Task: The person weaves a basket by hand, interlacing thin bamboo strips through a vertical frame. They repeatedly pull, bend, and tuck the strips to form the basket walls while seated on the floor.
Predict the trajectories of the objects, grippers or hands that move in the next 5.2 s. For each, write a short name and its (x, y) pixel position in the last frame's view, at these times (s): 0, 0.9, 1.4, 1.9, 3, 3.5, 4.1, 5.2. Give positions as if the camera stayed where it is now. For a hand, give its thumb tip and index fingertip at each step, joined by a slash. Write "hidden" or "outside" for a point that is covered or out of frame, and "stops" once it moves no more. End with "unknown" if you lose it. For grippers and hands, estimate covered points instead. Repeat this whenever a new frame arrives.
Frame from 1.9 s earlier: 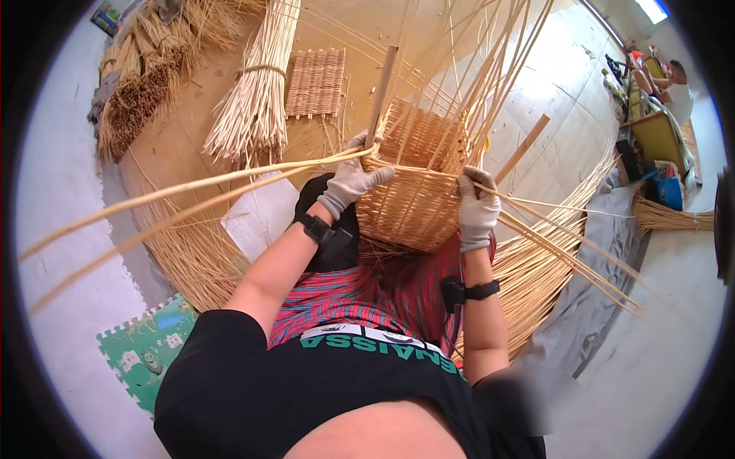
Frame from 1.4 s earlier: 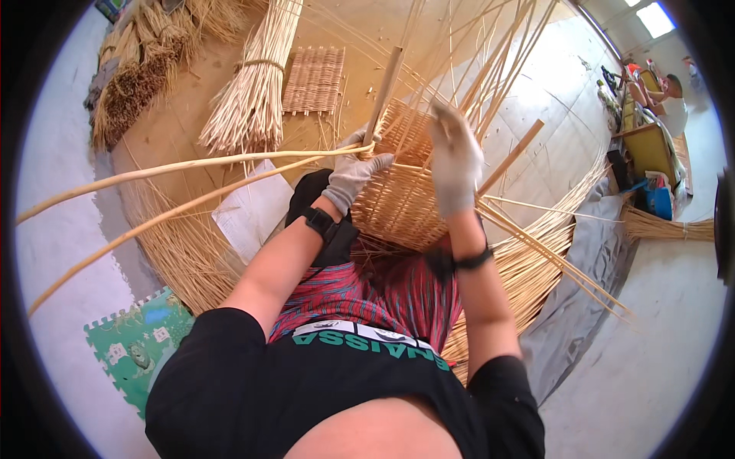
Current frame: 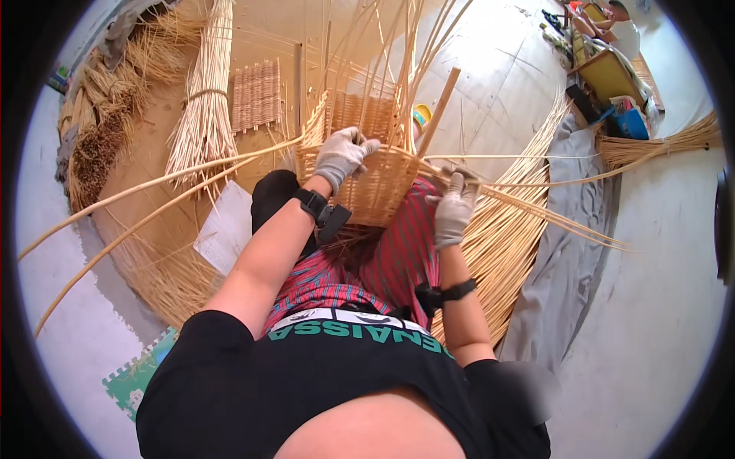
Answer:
long bamboo weaving strip: (505, 186) (517, 129) (517, 129) (517, 129) (494, 157) (491, 189) hidden hidden
long bamboo weaving strip: (144, 221) (144, 221) (144, 221) (144, 221) (144, 221) (144, 221) (209, 271) (446, 142)
left hand: (377, 143)/(366, 149) (305, 172)/(296, 148) (334, 149)/(328, 143) (353, 135)/(342, 145) (402, 133)/(398, 144) (405, 140)/(395, 142) (256, 172)/(265, 156) (324, 155)/(305, 135)
right hand: (459, 169)/(464, 163) (298, 54)/(316, 54) (399, 138)/(382, 138) (378, 79)/(385, 60) (472, 141)/(473, 151) (440, 106)/(467, 83) (245, 245)/(237, 223) (389, 141)/(389, 131)

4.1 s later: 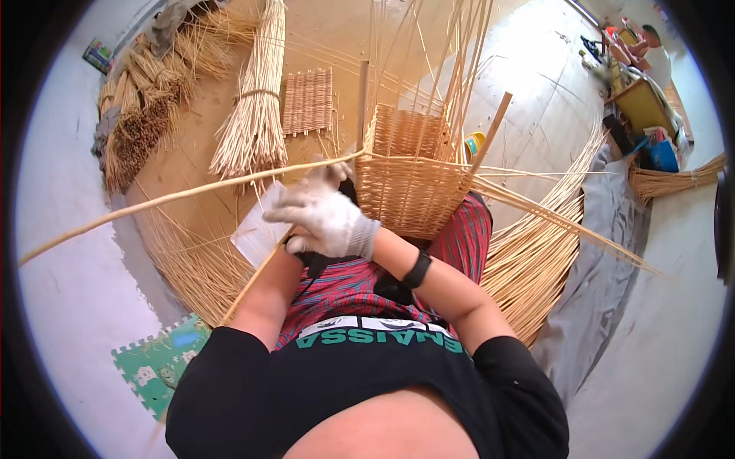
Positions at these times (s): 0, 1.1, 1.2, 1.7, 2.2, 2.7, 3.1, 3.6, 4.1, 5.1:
woven wicker basket: (411, 178) (404, 174) (405, 172) (402, 174) (407, 173) (417, 176) (416, 174) (413, 179) (406, 195) (399, 185)
long bamboo weaving strip: (270, 255) (495, 162) (499, 170) (517, 166) (523, 160) (538, 190) (548, 177) (541, 204) (565, 195) (544, 214)
left hand: (310, 171)/(321, 157) (377, 163)/(359, 143) (383, 161)/(366, 148) (377, 140)/(363, 146) (381, 145)/(372, 145) (393, 175)/(382, 163) (430, 151)/(419, 164) (428, 151)/(419, 157) (409, 135)/(402, 123) (459, 192)/(473, 145)
right hand: (296, 239)/(291, 216) (441, 157)/(441, 147) (439, 160)/(441, 150) (386, 84)/(389, 60) (465, 157)/(459, 157) (497, 176)/(511, 174) (457, 83)/(465, 48) (522, 184)/(516, 181) (515, 168)/(522, 160) (512, 185)/(520, 195)

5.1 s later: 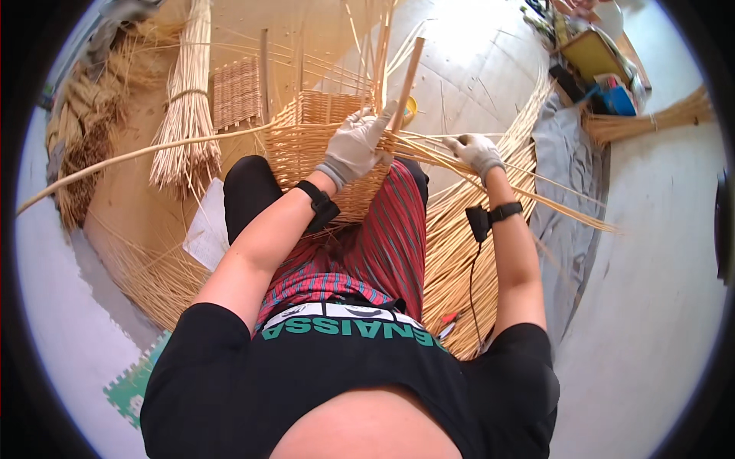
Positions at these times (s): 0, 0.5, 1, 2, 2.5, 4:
woven wicker basket: (322, 158) (324, 156) (340, 153) (324, 156) (324, 154) (339, 151)
long bamboo weaving strip: (132, 154) (132, 154) (132, 154) (132, 154) (132, 154) (114, 165)
left hand: (387, 155)/(392, 103) (386, 148)/(399, 111) (332, 106)/(343, 108) (371, 147)/(373, 101) (371, 144)/(372, 117) (272, 149)/(273, 142)
right hand: (445, 139)/(457, 149) (394, 165)/(389, 161) (383, 121)/(398, 119) (416, 136)/(419, 130) (418, 147)/(425, 136) (180, 177)/(192, 172)

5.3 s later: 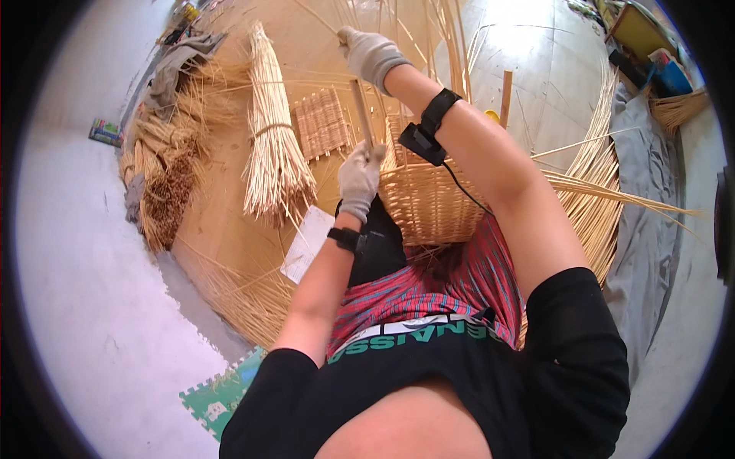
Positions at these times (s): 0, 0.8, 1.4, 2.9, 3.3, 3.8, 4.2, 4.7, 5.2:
woven wicker basket: (434, 189) (437, 187) (444, 183) (443, 183) (450, 161) (456, 179) (490, 202) (523, 181) (461, 171)
long bamboo weaving strip: (339, 34) (530, 172) (537, 159) hidden hidden hidden hidden hidden hidden
left hand: (376, 146)/(373, 150) (391, 146)/(383, 138) (418, 156)/(405, 158) (374, 133)/(366, 125) (494, 165)/(457, 118) (202, 277)/(141, 175) (348, 261)/(336, 112) (555, 228)/(605, 154) (489, 171)/(507, 137)
right hand: (345, 48)/(341, 42) (495, 163)/(495, 161) (494, 129)/(504, 115) (433, 231)/(421, 232) (448, 215)/(438, 210) (507, 237)/(499, 218) (557, 224)/(530, 197) (541, 224)/(510, 196) (477, 254)/(461, 256)

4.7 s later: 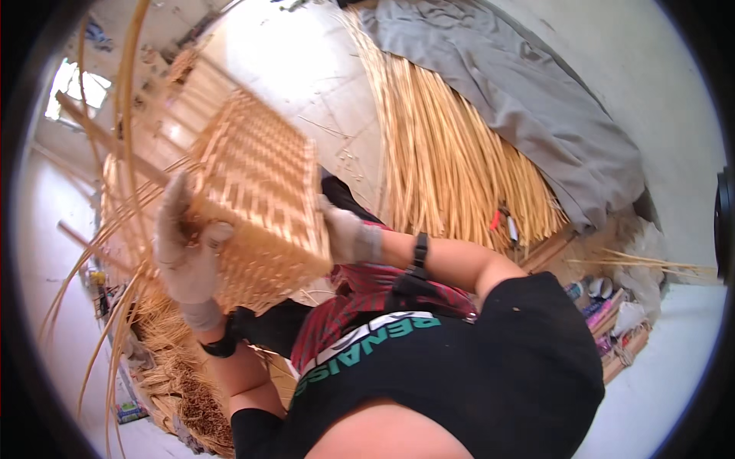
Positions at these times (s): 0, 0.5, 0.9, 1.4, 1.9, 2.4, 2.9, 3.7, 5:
woven wicker basket: (247, 201) (275, 221) (276, 219) (260, 237) (268, 233) (276, 231) stops
small bunch of bamboo strips: hidden hidden hidden hidden hidden (450, 165) (374, 162) (291, 207) (329, 286)
left hand: (221, 220)/(176, 176) (286, 200)/(267, 172) (310, 234)/(286, 208) (324, 258)/(300, 223) (324, 260)/(299, 226) (327, 259)/(303, 225) (319, 237)/(333, 230) (325, 383)/(324, 358) (240, 213)/(232, 214)
right hand: (312, 192)/(279, 206) (330, 253)/(334, 263) (432, 209)/(440, 205) (436, 203)/(440, 200) (424, 204)/(435, 196) (451, 193)/(456, 196) (364, 169)/(355, 175) (295, 377)/(297, 381) (171, 169)/(167, 152)

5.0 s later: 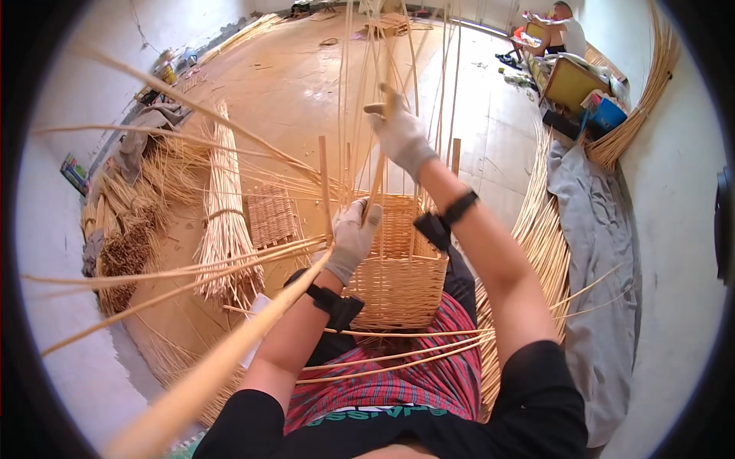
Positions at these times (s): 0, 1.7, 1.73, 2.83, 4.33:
woven wicker basket: (390, 264) (382, 270) (382, 270) (381, 262) (377, 250)
thick bamboo strip: (310, 275) (324, 254) stops
thin bamboo strip: hidden (427, 307) (429, 314) (481, 255) (364, 273)
left hand: (381, 212)/(365, 199) (376, 317)/(376, 312) (387, 322)/(393, 315) (411, 245)/(407, 239) (434, 261)/(424, 229)
right hand: (377, 109)/(387, 90) (400, 318)/(395, 301) (405, 313)/(398, 297) (480, 250)/(484, 248) (373, 283)/(367, 266)

